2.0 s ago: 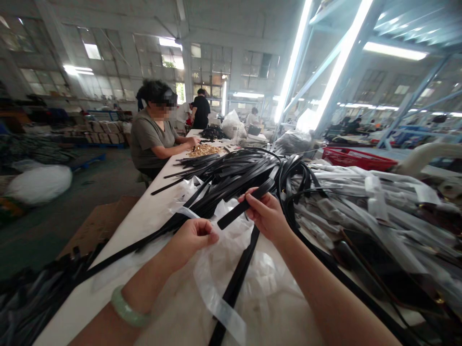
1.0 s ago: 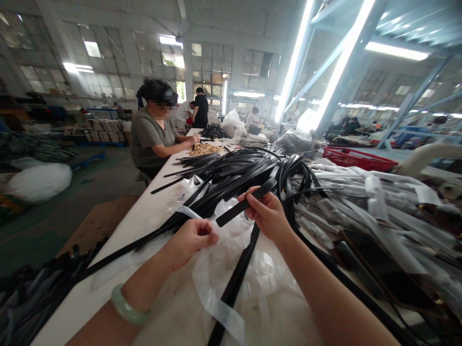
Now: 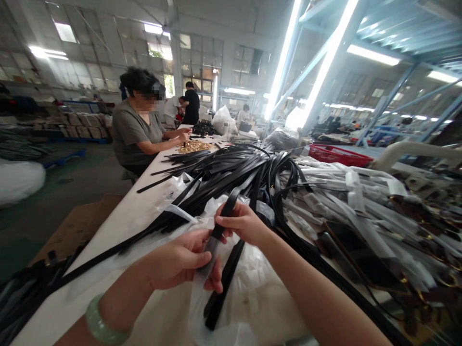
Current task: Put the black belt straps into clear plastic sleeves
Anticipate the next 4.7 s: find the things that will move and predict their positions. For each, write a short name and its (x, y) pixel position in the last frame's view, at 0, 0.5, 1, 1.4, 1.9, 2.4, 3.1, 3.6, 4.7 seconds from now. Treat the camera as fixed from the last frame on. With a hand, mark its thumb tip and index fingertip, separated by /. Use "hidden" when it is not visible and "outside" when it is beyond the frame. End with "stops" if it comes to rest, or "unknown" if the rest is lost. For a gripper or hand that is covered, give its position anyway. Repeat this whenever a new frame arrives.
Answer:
black belt strap: (234, 197) (236, 203) (226, 202) (233, 201) (241, 202) (238, 205) (233, 217) (227, 220) (229, 218)
clear plastic sleeve: (198, 312) (189, 319) (167, 307) (159, 309) (153, 301) (150, 318) (158, 322) (160, 326) (160, 329)
left hand: (218, 253)/(223, 244) (224, 257)/(224, 246) (218, 243)/(216, 237) (207, 230)/(212, 230) (212, 246)/(210, 259) (211, 239)/(214, 259) (216, 242)/(218, 259) (218, 241)/(220, 258) (221, 240)/(221, 255)
right hand: (216, 222)/(218, 222) (214, 237)/(215, 235) (211, 219)/(217, 230) (227, 199)/(220, 203) (244, 189)/(239, 195) (237, 196)/(232, 203) (241, 191)/(234, 197) (233, 200)/(230, 204) (220, 224)/(226, 218)

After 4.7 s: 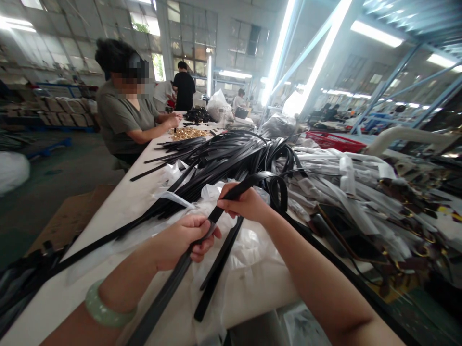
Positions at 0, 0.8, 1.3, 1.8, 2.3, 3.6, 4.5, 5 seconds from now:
black belt strap: (225, 202) (220, 201) (243, 180) (222, 213) (222, 210) (177, 271) (177, 295) hidden
clear plastic sleeve: (160, 306) (167, 316) (174, 251) (200, 295) (191, 267) (170, 288) (172, 308) hidden
left hand: (217, 223)/(218, 237) (214, 210)/(217, 220) unknown
right hand: (217, 208)/(222, 202) (212, 227)/(205, 218) (249, 176)/(247, 173) (217, 244)/(208, 233) (239, 169)/(229, 184) (204, 202)/(199, 208) (211, 205)/(212, 205) unknown

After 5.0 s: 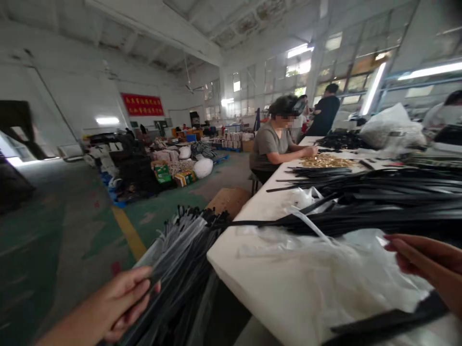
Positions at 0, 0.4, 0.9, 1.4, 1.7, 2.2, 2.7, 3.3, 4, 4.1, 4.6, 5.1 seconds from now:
black belt strap: (144, 312) (173, 249) hidden hidden hidden hidden hidden hidden hidden hidden hidden hidden
clear plastic sleeve: (143, 315) (172, 251) hidden hidden hidden hidden hidden hidden hidden hidden hidden hidden
black belt strap: (355, 315) (355, 315) (355, 315) (355, 315) (355, 315) (355, 315) (355, 315) (362, 295) (362, 283) (382, 255) (386, 252) (384, 270)
clear plastic sleeve: hidden hidden hidden (382, 230) (379, 211) hidden hidden (312, 253) (307, 258) (311, 258) (316, 260) (320, 273)
left hand: (160, 278)/(162, 289) (194, 222)/(188, 218) (324, 223)/(336, 220) (390, 233)/(381, 237) (390, 208)/(378, 203) unknown

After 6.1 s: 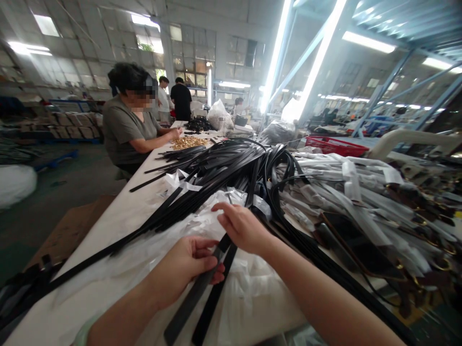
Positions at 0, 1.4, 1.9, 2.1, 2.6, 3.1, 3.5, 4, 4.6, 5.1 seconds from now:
black belt strap: (225, 243) (217, 253) (219, 250) (217, 253) (222, 251) (207, 256) (206, 255) (192, 263) (175, 298) (170, 323)
clear plastic sleeve: (186, 309) (169, 320) (168, 319) (172, 320) (173, 332) (153, 317) (142, 334) outside outside outside
right hand: (218, 221)/(211, 216) (218, 240)/(225, 246) (221, 236)/(230, 242) (220, 241)/(225, 246) (214, 228)/(231, 234) (214, 223)/(229, 233) (223, 211)/(235, 223) (218, 222)/(233, 231) (219, 226)/(233, 235) (217, 228)/(229, 241)

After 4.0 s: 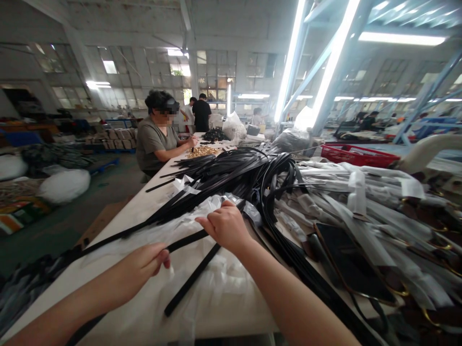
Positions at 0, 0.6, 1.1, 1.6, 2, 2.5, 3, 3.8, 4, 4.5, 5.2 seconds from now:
black belt strap: (172, 247) (152, 267) (146, 283) (131, 310) (128, 325) outside outside hidden hidden hidden hidden
clear plastic sleeve: (97, 317) (102, 316) (121, 308) (117, 327) (116, 340) outside outside hidden hidden hidden hidden
black belt strap: (216, 248) (216, 248) (216, 248) (216, 248) (216, 248) (216, 248) (216, 248) (232, 217) (212, 230) (203, 235) (210, 229)
left hand: (170, 253)/(169, 269) (187, 249)/(186, 263) (200, 246)/(196, 259) (190, 233)/(190, 252) (180, 216)/(197, 249) outside outside (189, 253)/(199, 259) (192, 244)/(199, 247) (194, 245)/(191, 248) (143, 213)/(132, 219)
right hand: (197, 218)/(214, 229) (197, 221)/(213, 232) (196, 223)/(208, 237) (202, 211)/(199, 226) (186, 240)/(192, 241) unknown

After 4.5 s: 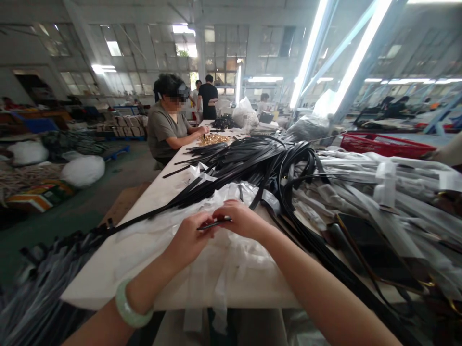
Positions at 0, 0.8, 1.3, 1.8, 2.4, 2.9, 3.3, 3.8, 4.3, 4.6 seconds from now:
black belt strap: (224, 220) (229, 214) (245, 183) (218, 189) (221, 202) (215, 210) (219, 205) (218, 199) (217, 212) (219, 208)
clear plastic sleeve: hidden (195, 211) hidden hidden (182, 218) (189, 231) (191, 226) (190, 233) (193, 244) (181, 236)
left hand: (219, 229)/(215, 231) (169, 196)/(159, 201) unknown
right hand: (216, 225)/(216, 219) (219, 216)/(215, 219) (233, 185)/(232, 193) (201, 196)/(199, 199) (208, 208)/(213, 215) (199, 216)/(205, 221) (207, 203)/(210, 203) (219, 199)/(224, 203) (217, 214)/(225, 218) (218, 209)/(228, 212)

